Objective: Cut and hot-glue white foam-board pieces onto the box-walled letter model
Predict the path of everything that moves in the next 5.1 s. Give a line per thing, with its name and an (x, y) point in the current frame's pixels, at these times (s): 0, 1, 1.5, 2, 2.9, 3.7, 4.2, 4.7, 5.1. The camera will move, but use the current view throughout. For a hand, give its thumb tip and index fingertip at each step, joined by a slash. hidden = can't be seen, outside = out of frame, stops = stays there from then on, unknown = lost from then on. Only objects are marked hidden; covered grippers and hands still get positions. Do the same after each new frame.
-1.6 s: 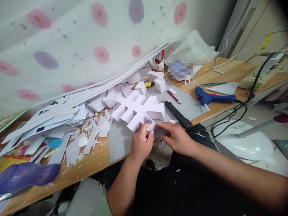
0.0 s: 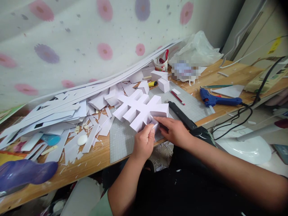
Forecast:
left hand: (153, 130)/(157, 128) (154, 130)/(156, 127) (154, 131)/(156, 127) (154, 129)/(156, 130) (149, 136)/(148, 130) (150, 135)/(150, 134) (168, 148)/(169, 150) (151, 146)/(153, 147) (148, 137)/(149, 128)
right hand: (162, 127)/(153, 119) (164, 129)/(156, 122) (162, 129)/(153, 120) (160, 126)/(152, 122) (164, 129)/(159, 127) (164, 127)/(159, 125) (167, 150)/(158, 142) (191, 207)/(178, 200) (171, 131)/(165, 128)

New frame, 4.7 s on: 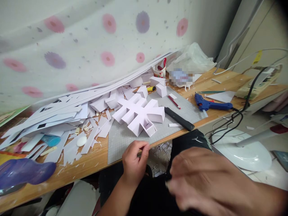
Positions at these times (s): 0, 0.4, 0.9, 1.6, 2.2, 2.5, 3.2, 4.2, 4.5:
blue hot glue gun: (209, 104) (209, 104) (209, 104) (209, 104) (209, 104) (202, 104) (178, 144) (171, 143) (172, 144)
left hand: (147, 146)/(149, 147) (145, 138)/(146, 129) (146, 133)/(149, 127) (143, 135)/(145, 126) (143, 130)/(147, 125) (129, 138)/(131, 134) (134, 141)/(138, 138) (136, 142)/(139, 140) (136, 142)/(140, 140)
right hand: (175, 194)/(164, 188) (166, 133)/(161, 130) (159, 130)/(156, 126) (167, 142)/(159, 140) (188, 111)/(185, 107) (210, 107)/(206, 98) (174, 150)/(176, 149) (171, 146)/(177, 149) (171, 146)/(178, 150)

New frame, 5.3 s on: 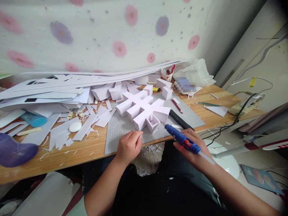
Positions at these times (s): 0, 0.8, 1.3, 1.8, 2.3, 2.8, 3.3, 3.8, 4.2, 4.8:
blue hot glue gun: (182, 139) (214, 108) (203, 111) (199, 112) stops
left hand: (139, 136)/(143, 134) (139, 136)/(143, 134) (139, 135)/(143, 133) (139, 137)/(144, 135) (82, 134)/(85, 133) (88, 129)/(87, 124) (103, 121)/(101, 118) (95, 122)/(94, 120) (91, 127)/(91, 122) (105, 126)/(99, 123)
right hand: (176, 143)/(178, 143) (204, 115)/(208, 112) (201, 115)/(206, 108) (180, 129)/(176, 128) (152, 150)/(143, 148) (143, 148)/(146, 153) (145, 150)/(142, 151) (146, 147)/(149, 153) (146, 152)/(145, 154) (148, 150)/(152, 157)

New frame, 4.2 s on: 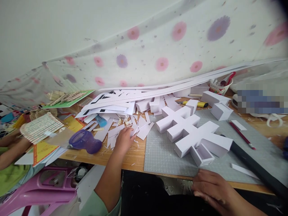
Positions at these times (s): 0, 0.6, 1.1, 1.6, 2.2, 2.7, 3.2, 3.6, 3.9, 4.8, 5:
notched white foam-board piece: (145, 131) (146, 131) (147, 147) (150, 153) stops
white foam-board strip: (131, 134) (131, 134) (131, 134) (131, 134) (131, 133) (149, 135) (195, 127) (205, 131) (205, 131) stops
left hand: (134, 136)/(135, 131) (145, 137)/(140, 133) (143, 157)/(139, 146) (139, 154)/(134, 145) (128, 140)/(124, 136) (135, 129)/(137, 132) (193, 117)/(192, 118) (208, 117)/(206, 120) (209, 118)/(206, 121) (208, 122)/(211, 116) (208, 122)/(212, 115)
right hand: (196, 193)/(194, 195) (196, 189)/(202, 201) (197, 193)/(190, 194) (196, 192)/(198, 199) (199, 192)/(194, 193) (204, 193)/(198, 197) (205, 197)/(199, 197) (207, 198)/(202, 199) stops

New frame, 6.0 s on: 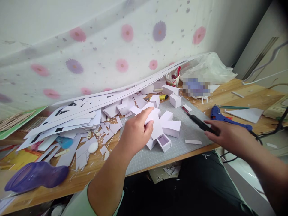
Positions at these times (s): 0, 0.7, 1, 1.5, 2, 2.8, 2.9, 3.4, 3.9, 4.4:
black utility knife: (203, 125) (204, 134) (208, 137) (221, 150) (205, 156) (187, 151) (188, 150) (200, 143) (201, 142) (196, 142)
white foam-board strip: (155, 125) (155, 125) (155, 126) (166, 146) (168, 143) (167, 140) (167, 140) (168, 142) (174, 163) (173, 173)
left hand: (150, 121)/(153, 108) (150, 121)/(153, 108) (149, 122)/(152, 109) (159, 142)/(163, 129) (162, 142)/(165, 131) (163, 141)/(165, 130) (163, 141)/(166, 130) (164, 142)/(167, 132) (161, 159)/(156, 157) (160, 172)/(164, 168)
right hand: (206, 130)/(204, 122) (215, 140)/(201, 129) (219, 143)/(205, 130) (234, 157)/(214, 143) (222, 160)/(203, 152) (202, 154)/(186, 148) (203, 152)/(188, 147) (218, 144)/(201, 139) (201, 169)/(193, 156) (189, 167)/(187, 165)

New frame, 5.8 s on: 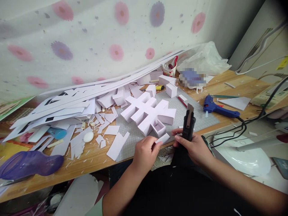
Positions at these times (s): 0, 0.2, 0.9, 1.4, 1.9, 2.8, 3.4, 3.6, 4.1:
black utility knife: (189, 123) (191, 126) (188, 127) (183, 152) (152, 156) (149, 154) stops
white foam-board strip: (163, 139) (164, 135) (162, 133) (161, 136) (140, 146) (139, 147) stops
left hand: (160, 142)/(159, 146) (161, 139)/(158, 144) (158, 136)/(156, 141) (156, 141)/(157, 145) (136, 152)/(138, 158) (135, 153)/(136, 159) (133, 152)/(135, 158) stops
right hand: (174, 137)/(172, 134) (177, 138)/(174, 134) (176, 138)/(175, 136) (182, 159)/(172, 144) (152, 162)/(151, 159) (150, 158)/(153, 156) (149, 157)/(151, 153) stops

